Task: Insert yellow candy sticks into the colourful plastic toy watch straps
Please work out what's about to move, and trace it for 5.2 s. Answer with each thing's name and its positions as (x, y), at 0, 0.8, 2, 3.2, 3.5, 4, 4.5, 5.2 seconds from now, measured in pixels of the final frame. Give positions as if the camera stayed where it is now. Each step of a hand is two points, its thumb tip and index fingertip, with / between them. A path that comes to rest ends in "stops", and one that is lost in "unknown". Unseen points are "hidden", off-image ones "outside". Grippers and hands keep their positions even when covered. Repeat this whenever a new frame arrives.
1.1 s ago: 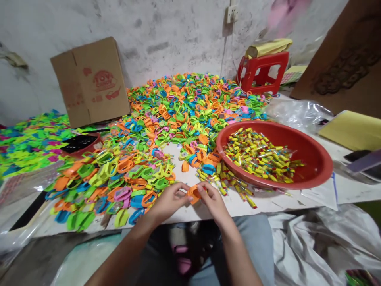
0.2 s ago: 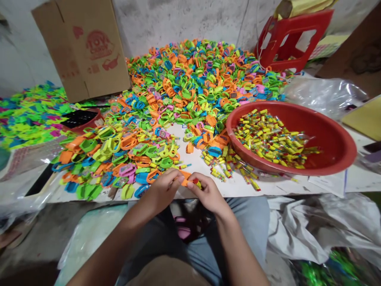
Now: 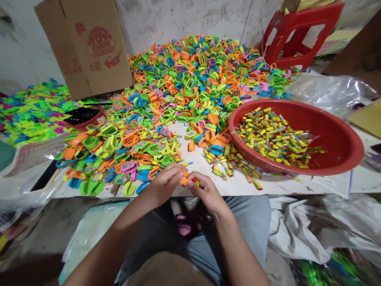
orange plastic toy watch strap: (185, 179) (185, 186) (175, 194) (171, 202) (168, 205) (168, 202) (167, 202) (171, 217)
yellow candy stick: (196, 182) (198, 187) (187, 196) (184, 204) (181, 206) (186, 207) (181, 210) (185, 223)
left hand: (184, 173)/(184, 179) (185, 177)/(187, 188) (180, 191)/(175, 203) (176, 197)/(173, 209) (174, 199)/(171, 209) (168, 194)/(173, 194) (171, 196)/(175, 199) (170, 211)/(176, 223)
right hand: (187, 181)/(188, 187) (186, 186)/(188, 193) (174, 196)/(173, 200) (169, 210)/(175, 212) (168, 211)/(173, 214) (171, 206)/(170, 198) (177, 203)/(171, 197) (181, 211)/(172, 201)

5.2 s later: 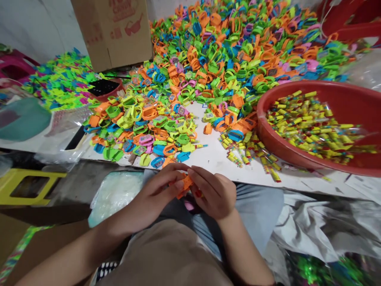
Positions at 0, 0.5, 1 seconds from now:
left hand: (187, 179)/(190, 191) (191, 182)/(195, 184) (192, 178)/(196, 176)

